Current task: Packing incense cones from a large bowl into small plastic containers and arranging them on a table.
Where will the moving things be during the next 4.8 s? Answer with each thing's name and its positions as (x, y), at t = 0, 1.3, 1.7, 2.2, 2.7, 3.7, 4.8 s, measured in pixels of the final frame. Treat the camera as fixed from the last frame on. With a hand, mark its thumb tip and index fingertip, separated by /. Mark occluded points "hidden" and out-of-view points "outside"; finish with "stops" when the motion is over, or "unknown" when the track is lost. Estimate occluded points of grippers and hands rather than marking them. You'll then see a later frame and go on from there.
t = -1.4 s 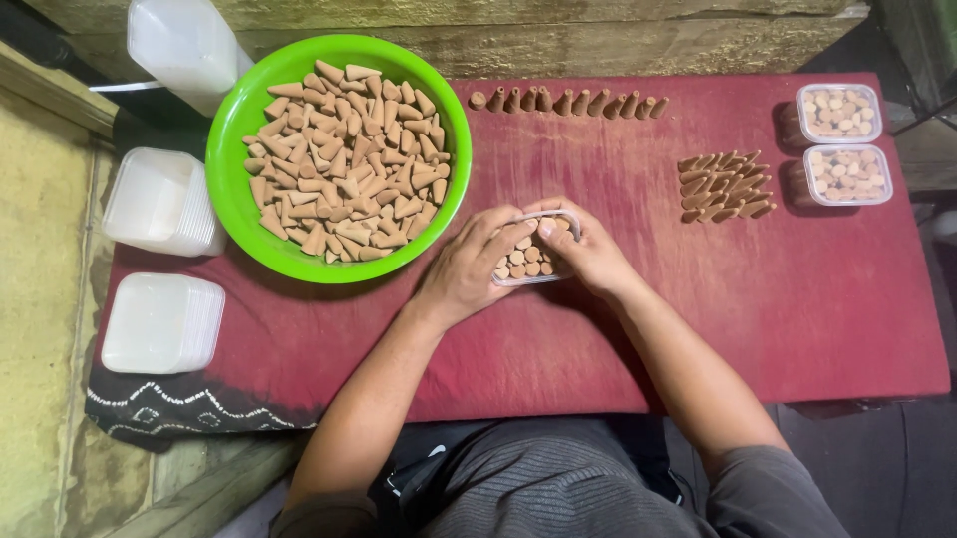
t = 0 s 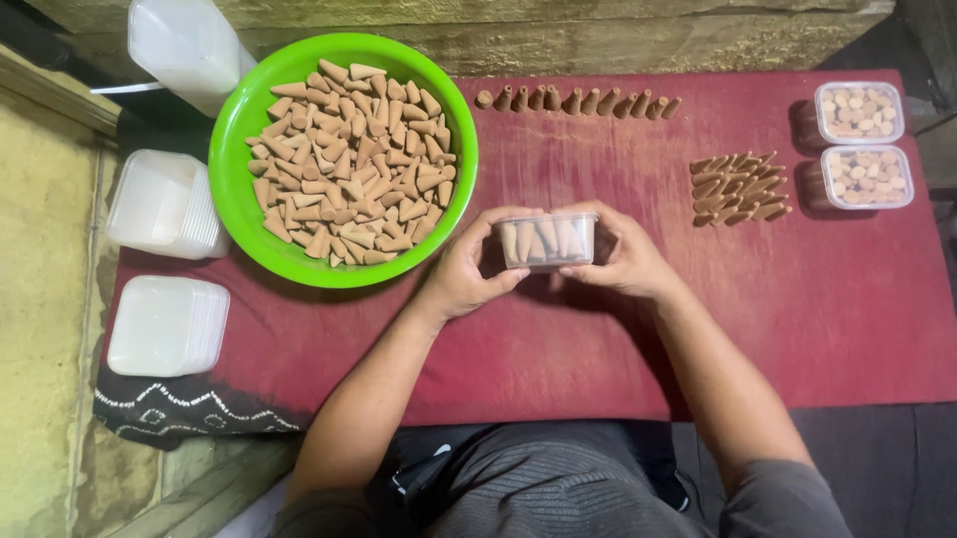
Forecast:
clear plastic container of incense cones: (546, 241) (552, 245) (546, 243) (540, 241) (542, 254) stops
left hand: (536, 273)/(533, 202) (524, 161)/(521, 111) (526, 223)/(531, 200) (510, 229)/(521, 206) (529, 252)/(532, 217) (525, 252)/(518, 228) (506, 246)/(520, 217)
right hand: (560, 276)/(559, 213) (564, 185)/(575, 125) (545, 237)/(553, 211) (561, 234)/(567, 208) (548, 243)/(541, 213) (554, 266)/(556, 211) (531, 253)/(549, 215)

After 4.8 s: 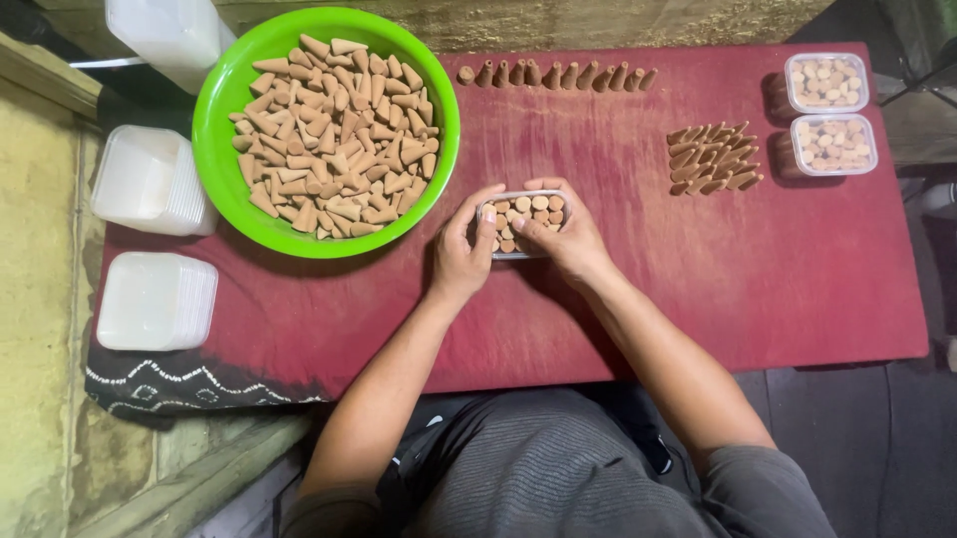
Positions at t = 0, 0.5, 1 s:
left hand: (487, 214)/(501, 186) (511, 231)/(505, 179) (510, 225)/(488, 167)
right hand: (513, 223)/(530, 187) (535, 195)/(544, 178) (529, 227)/(541, 163)

